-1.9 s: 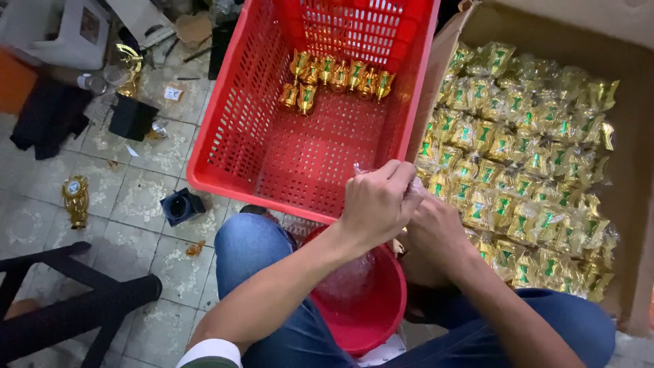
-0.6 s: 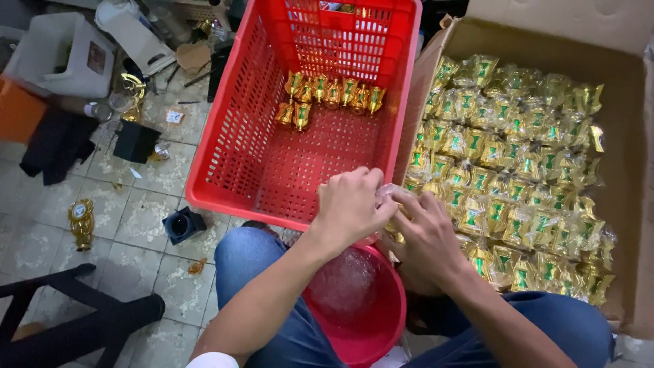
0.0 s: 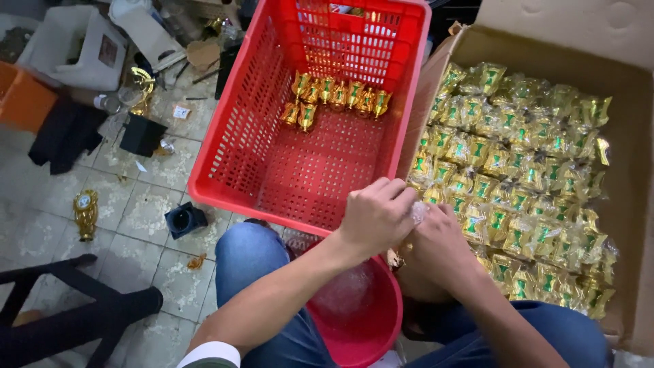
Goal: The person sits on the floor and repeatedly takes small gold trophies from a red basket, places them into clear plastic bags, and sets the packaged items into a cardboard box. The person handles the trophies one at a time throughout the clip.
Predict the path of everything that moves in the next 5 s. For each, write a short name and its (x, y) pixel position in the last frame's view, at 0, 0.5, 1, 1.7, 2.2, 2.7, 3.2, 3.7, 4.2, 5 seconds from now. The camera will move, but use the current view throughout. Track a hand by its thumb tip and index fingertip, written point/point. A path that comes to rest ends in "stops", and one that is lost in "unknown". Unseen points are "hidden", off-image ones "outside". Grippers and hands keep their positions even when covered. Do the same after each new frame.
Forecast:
gold trophy wrapped in clear plastic: (409, 233) (422, 213) (422, 207) (421, 208) (411, 207) (411, 211) (417, 213) (417, 206) (412, 216) (413, 206)
left hand: (410, 211)/(405, 207) (405, 230)/(425, 183) (407, 223)/(424, 189) (428, 221)/(419, 183) (422, 229)/(417, 186) (418, 244)/(423, 177) (422, 240)/(420, 177) (428, 233)/(412, 178) (419, 247)/(411, 190) (421, 235)/(414, 172)
right hand: (403, 245)/(409, 233) (419, 236)/(417, 191) (468, 198)/(500, 166) (445, 192)/(470, 169) (440, 213)/(431, 204) (432, 217)/(425, 212) (448, 214)/(450, 211) (446, 196)/(456, 218) (431, 207)/(431, 209) (437, 201)/(437, 191)

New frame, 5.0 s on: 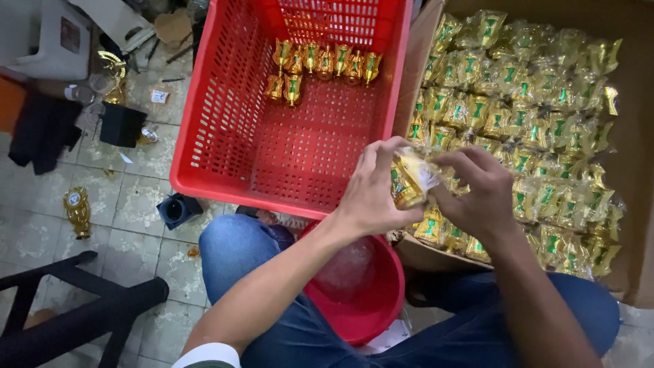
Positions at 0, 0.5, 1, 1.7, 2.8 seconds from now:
gold trophy wrapped in clear plastic: (409, 180) (410, 170) (516, 100) (464, 122) (442, 129)
left hand: (418, 211)/(408, 144) (419, 194)/(403, 132) (401, 143)/(365, 111) (391, 137)/(372, 121) (362, 136)/(355, 127)
right hand: (434, 173)/(434, 162) (418, 198)/(406, 155) (508, 113)/(553, 102) (467, 138)/(475, 121) (435, 135)/(454, 116)

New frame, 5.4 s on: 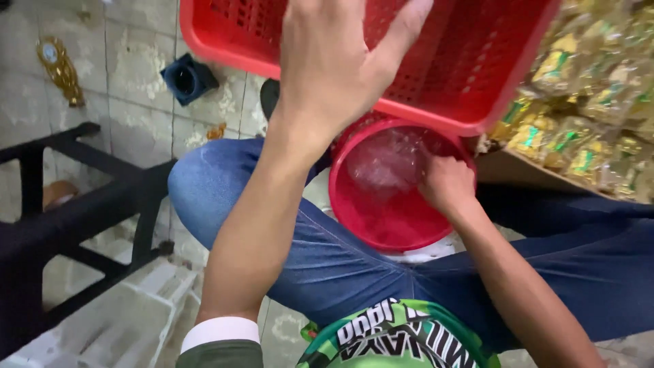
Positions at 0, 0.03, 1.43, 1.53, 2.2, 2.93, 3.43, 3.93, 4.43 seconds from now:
clear plastic bag: (407, 164) (408, 164) (500, 52) (562, 10) outside outside outside outside (629, 49)
left hand: (433, 4)/outside (433, 4)/outside outside outside outside/(646, 4) outside outside outside (583, 115)/outside
right hand: (420, 168)/(424, 168) (426, 167)/(426, 169) (621, 100)/(591, 126) outside (580, 60)/outside outside (653, 17)/outside outside outside

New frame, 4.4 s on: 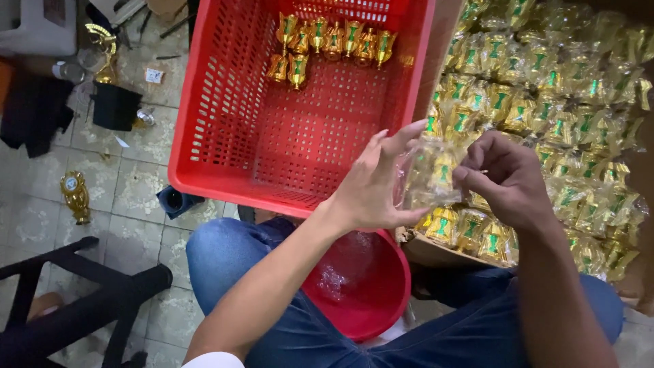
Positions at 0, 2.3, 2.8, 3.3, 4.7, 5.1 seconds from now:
small gold trophy with green label: (297, 70) (308, 87) (317, 130) (334, 142) (328, 130) (555, 79)
clear plastic bag: (429, 176) hidden hidden (333, 211) (333, 256) (405, 180)
right hand: (454, 172)/(473, 171) (303, 86)/(313, 72) (318, 144)/(329, 114) (342, 112)/(344, 111) (321, 126)/(325, 112) (560, 116)/(598, 25)

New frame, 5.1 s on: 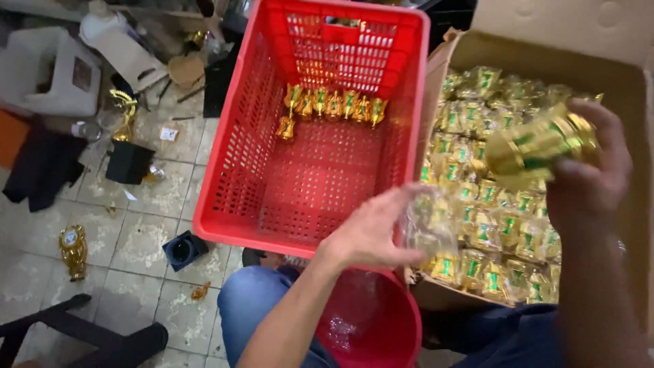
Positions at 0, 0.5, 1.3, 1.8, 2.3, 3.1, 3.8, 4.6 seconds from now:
small gold trophy with green label: (542, 145) (505, 217) (486, 218) (477, 225) (461, 213) (450, 232) (435, 251) (447, 252)
clear plastic bag: (429, 225) (446, 215) (440, 219) (444, 224) (431, 242) (449, 270) (430, 282) (437, 248)
left hand: (429, 256)/(431, 192) (435, 240)/(444, 184) (448, 244)/(441, 197) (459, 260)/(458, 206) (446, 235)/(438, 175) (442, 231)/(443, 195) (438, 208)/(446, 211) (453, 242)/(452, 242)
right hand: (550, 172)/(565, 108) (506, 243)/(547, 187) (490, 233)/(520, 182) (474, 244)/(489, 198) (480, 242)/(496, 207) (481, 218)/(480, 219) (467, 223)/(465, 225) (468, 221)/(465, 223)

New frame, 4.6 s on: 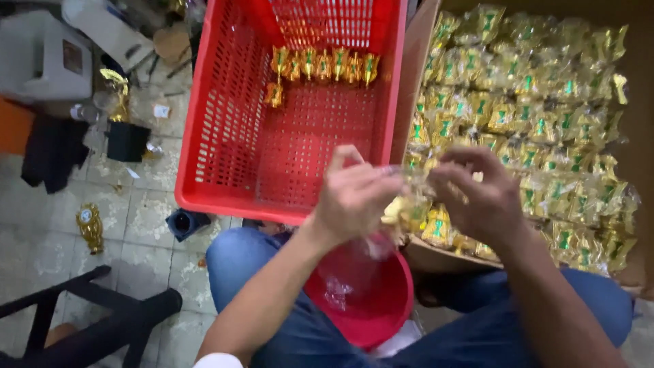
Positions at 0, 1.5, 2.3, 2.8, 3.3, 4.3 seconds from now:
small gold trophy with green label: (407, 210) (417, 181) (411, 208) (391, 212) (378, 225) (385, 216)
clear plastic bag: (399, 206) (431, 163) (406, 181) (375, 187) (376, 195) (390, 189)
left hand: (404, 197)/(408, 198) (411, 208)/(412, 174) (382, 168)/(369, 172) (350, 186)/(345, 199) (369, 179)/(362, 192) (386, 176)/(372, 187)
right hand: (438, 177)/(435, 180) (562, 165)/(561, 172) (396, 215)/(397, 194) (377, 221)/(371, 198) (373, 235)/(372, 204) (388, 231)/(377, 201)

